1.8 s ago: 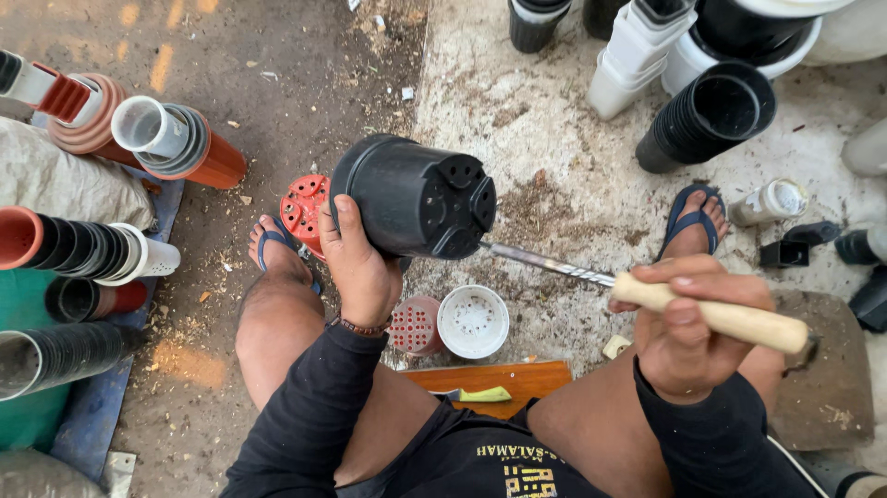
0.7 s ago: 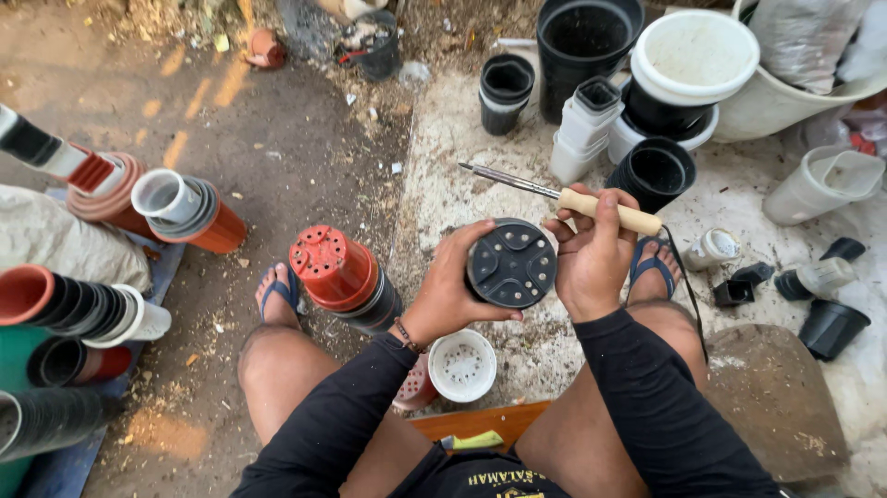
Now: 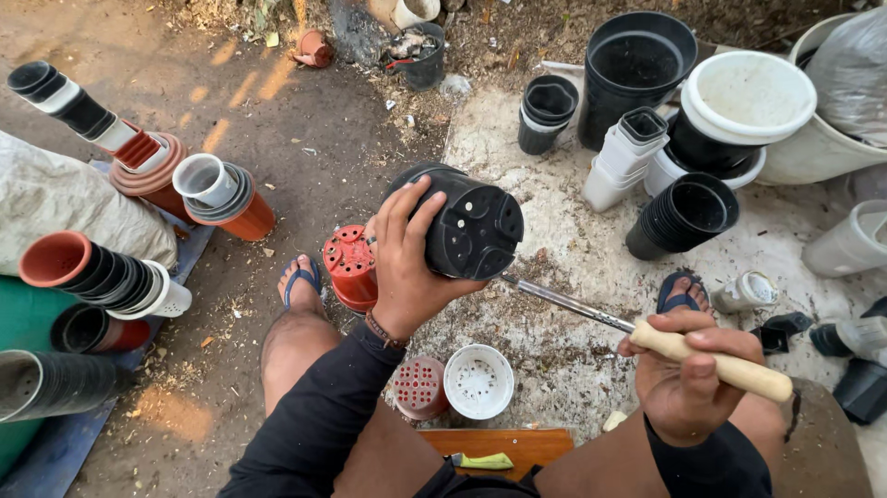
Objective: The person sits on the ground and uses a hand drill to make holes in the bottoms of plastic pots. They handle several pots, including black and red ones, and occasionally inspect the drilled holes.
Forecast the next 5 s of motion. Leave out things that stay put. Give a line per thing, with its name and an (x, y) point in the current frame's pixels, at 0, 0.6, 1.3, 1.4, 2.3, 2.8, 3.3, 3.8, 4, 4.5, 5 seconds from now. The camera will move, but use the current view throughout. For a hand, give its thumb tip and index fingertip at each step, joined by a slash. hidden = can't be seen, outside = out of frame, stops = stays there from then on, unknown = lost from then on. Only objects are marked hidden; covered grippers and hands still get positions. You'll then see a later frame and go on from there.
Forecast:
black plastic pot: (460, 224) (469, 220) (470, 219) (469, 218) (473, 221) (478, 223) (477, 218) (480, 221) stops
soldering iron with wooden handle: (651, 336) (646, 336) (638, 327) (638, 327) (637, 330) (634, 334) (635, 330) (635, 336) (659, 335) (651, 336) (644, 337)
left hand: (486, 271)/(439, 196) (499, 273)/(464, 202) (497, 268)/(467, 203) (497, 267)/(467, 203) (497, 270)/(470, 201) (503, 272)/(482, 206) (504, 266)/(486, 208) (504, 272)/(487, 208) (507, 271)/(488, 207) (508, 275)/(498, 214) (510, 274)/(504, 218)
right hand: (709, 362)/(702, 334) (689, 359)/(691, 331) (674, 347)/(673, 322) (674, 346)/(674, 321) (675, 353)/(674, 324) (668, 358)/(665, 328) (668, 347)/(670, 320) (670, 357)/(670, 330) (696, 359)/(698, 332) (688, 364)/(691, 334) (679, 363)/(678, 334)

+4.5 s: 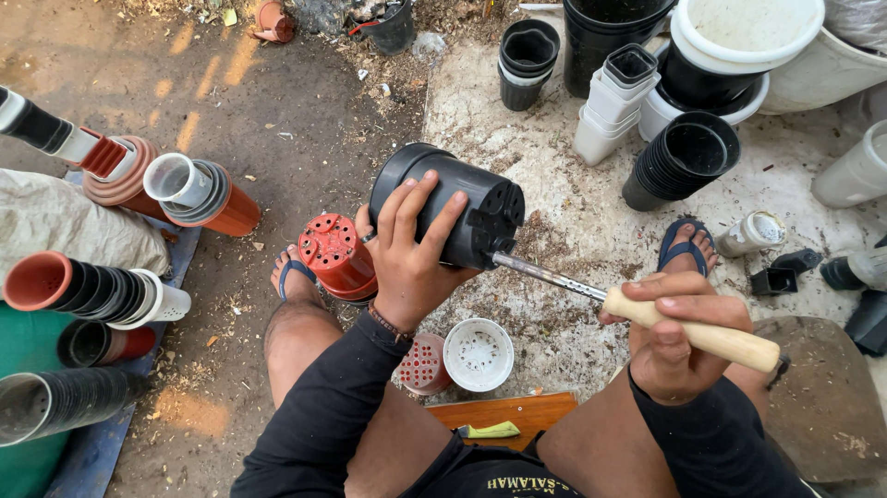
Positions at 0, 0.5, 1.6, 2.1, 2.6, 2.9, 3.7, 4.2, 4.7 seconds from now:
black plastic pot: (452, 206) (453, 206) (459, 214) (461, 214) (468, 219) (479, 226) (552, 273) (545, 243) (589, 185)
soldering iron with wooden handle: (633, 308) (626, 310) (643, 311) (640, 309) (643, 311) (685, 290) (675, 210) outside outside
left hand: (486, 258)/(463, 197) (488, 257)/(469, 200) (495, 262)/(477, 207) (494, 262)/(480, 209) (498, 267)/(485, 209) (502, 278)/(470, 198) (528, 250)/(527, 208) (535, 207)/(557, 198) (602, 150)/(617, 136)
right hand: (674, 334)/(675, 302) (665, 335)/(662, 303) (683, 336)/(685, 303) (681, 331)/(686, 300) (678, 339)/(682, 306) (743, 317)/(736, 292) (746, 218)/(721, 211) outside outside

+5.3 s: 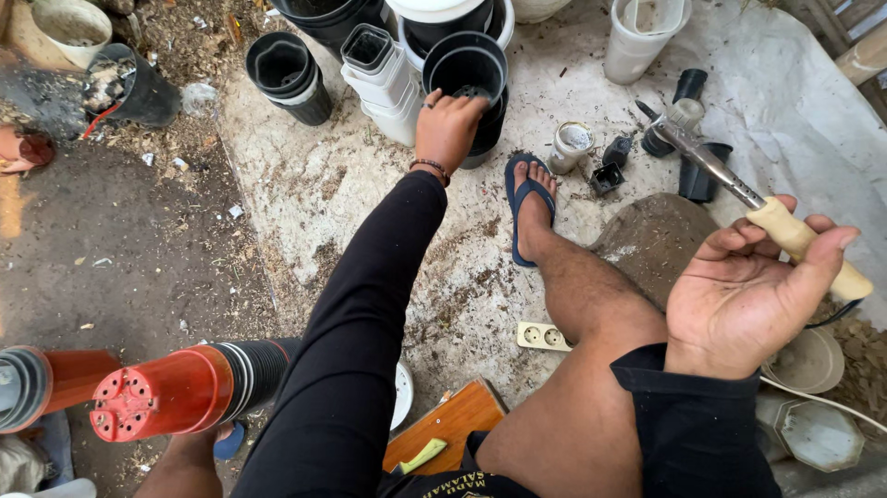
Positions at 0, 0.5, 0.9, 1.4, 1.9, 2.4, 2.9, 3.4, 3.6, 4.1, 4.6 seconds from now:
black plastic pot: (464, 77) (471, 86) (477, 92) stops
soldering iron with wooden handle: (765, 210) hidden hidden hidden hidden (716, 277) (622, 273) hidden hidden hidden hidden
bright red plastic pot: (159, 396) (159, 396) (159, 396) (139, 416) (121, 404) (178, 384) (167, 393) (182, 386) (182, 386) (184, 391) (262, 302)
left hand: (478, 109)/(486, 95) (358, 221)/(385, 192) (51, 412)/(26, 372) (154, 422)/(62, 398) (139, 415)/(54, 401) (196, 392)/(116, 373) (229, 411)/(153, 403) (241, 412)/(151, 409) (235, 413)/(151, 408) (234, 408)/(150, 412) (228, 406)/(146, 414)
right hand: (844, 246)/(804, 237) (686, 248)/(668, 245) (542, 232)/(534, 234) (543, 228)/(534, 226) (797, 245)/(772, 220) (763, 274)/(744, 274) (663, 253)/(638, 249) (500, 184)/(490, 161) (250, 315)/(234, 280) (146, 443)/(95, 386) unknown

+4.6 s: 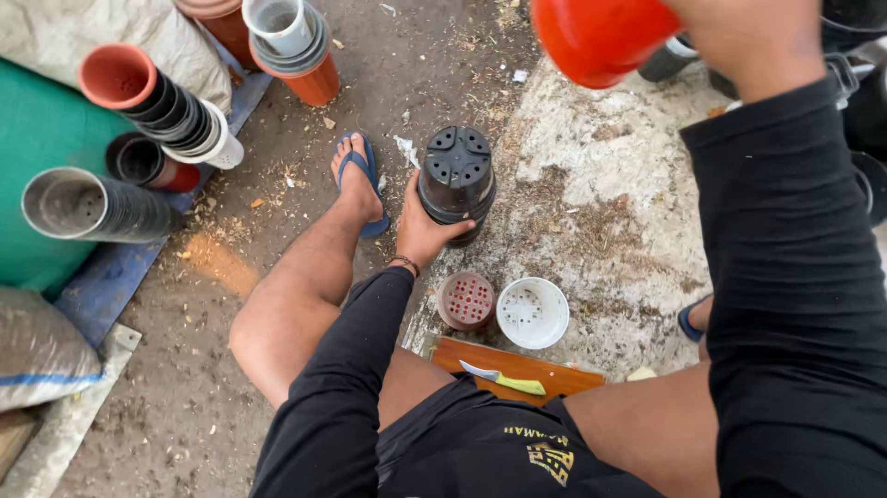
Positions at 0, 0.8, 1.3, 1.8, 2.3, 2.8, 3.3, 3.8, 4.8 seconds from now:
bright red plastic pot: (532, 170) (626, 159) (611, 140) (626, 176) (619, 241) (620, 207) (628, 187) (645, 214) (242, 225)
faded red plastic pot: (466, 300) (466, 300) (466, 300) (466, 300) (466, 300) (466, 300) (466, 300) (466, 300) (461, 330)
left hand: (469, 223)/(411, 168) (439, 217)/(402, 185) (444, 202)/(405, 183) (538, 246)/(519, 208) (568, 221)/(598, 213) (591, 203)/(601, 182) (647, 251)/(614, 167) (646, 272)/(657, 222) (252, 266)/(206, 245)

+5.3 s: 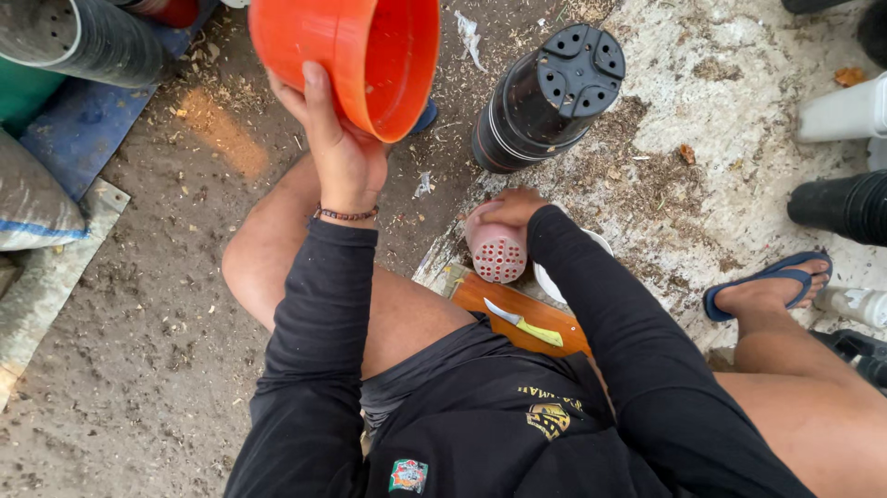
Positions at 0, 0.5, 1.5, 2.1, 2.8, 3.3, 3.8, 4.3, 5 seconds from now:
bright red plastic pot: (349, 58) (373, 77) (520, 234) (503, 236) (494, 205) (498, 201) (498, 210) (498, 229) (558, 228)
faded red plastic pot: (496, 246) (479, 213) (502, 239) (494, 242) (506, 232) (508, 227) (486, 218) (486, 232) (520, 228)
white plastic pot: (575, 263) (575, 263) (575, 263) (572, 265) (599, 254) (588, 254) (634, 240) (553, 231) (581, 224)
left hand: (306, 83)/(277, 48) (295, 91)/(336, 44) (506, 195)/(488, 202) (487, 225)/(485, 198) (475, 202)/(485, 192) (476, 196)/(485, 184) (479, 195)/(480, 187) (509, 205)/(500, 195) (543, 209)/(548, 199)
right hand: (478, 225)/(495, 207) (490, 257)/(495, 245) (551, 225)/(554, 224) (603, 256)/(605, 235) (638, 250)/(635, 243) (621, 249)/(632, 246) (672, 240)/(673, 232) (592, 233)/(592, 225) (611, 224)/(601, 216)

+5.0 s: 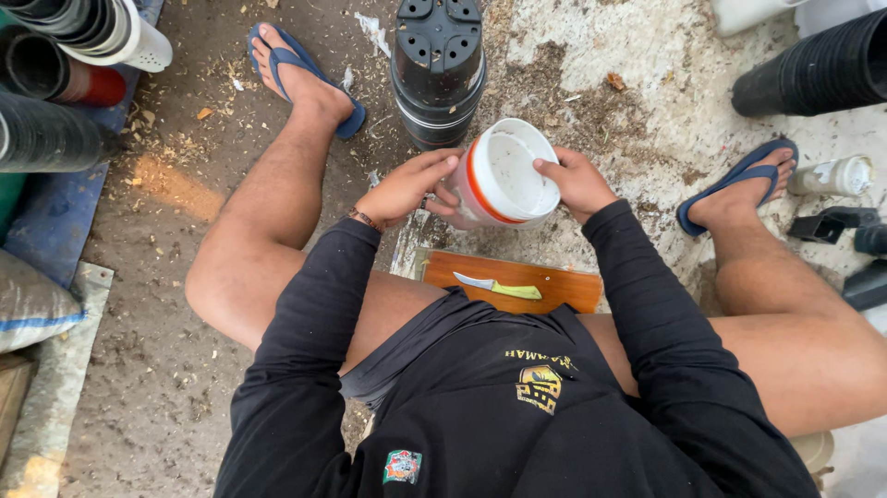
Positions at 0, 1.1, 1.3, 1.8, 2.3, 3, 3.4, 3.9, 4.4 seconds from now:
bright red plastic pot: (485, 180) (502, 191) (502, 192) (479, 219) hidden hidden hidden hidden hidden
white plastic pot: (511, 172) (536, 185) (538, 187) (515, 217) stops
black plastic pot: (438, 47) (438, 47) (438, 47) (438, 47) (444, 30) outside outside (649, 25) outside
left hand: (454, 162)/(465, 153) (427, 201)/(456, 170) (419, 172)/(428, 147) (436, 156)/(384, 82) (456, 126)/(395, 36) (447, 121)/(395, 31) (428, 118)/(428, 27) (513, 72)/(519, 1) (561, 72)/(564, 15)
right hand: (536, 164)/(528, 159) (565, 174)/(567, 161) (561, 178)/(568, 159) (527, 200)/(531, 169) (424, 78)/outside outside outside (623, 27)/outside (598, 47)/outside

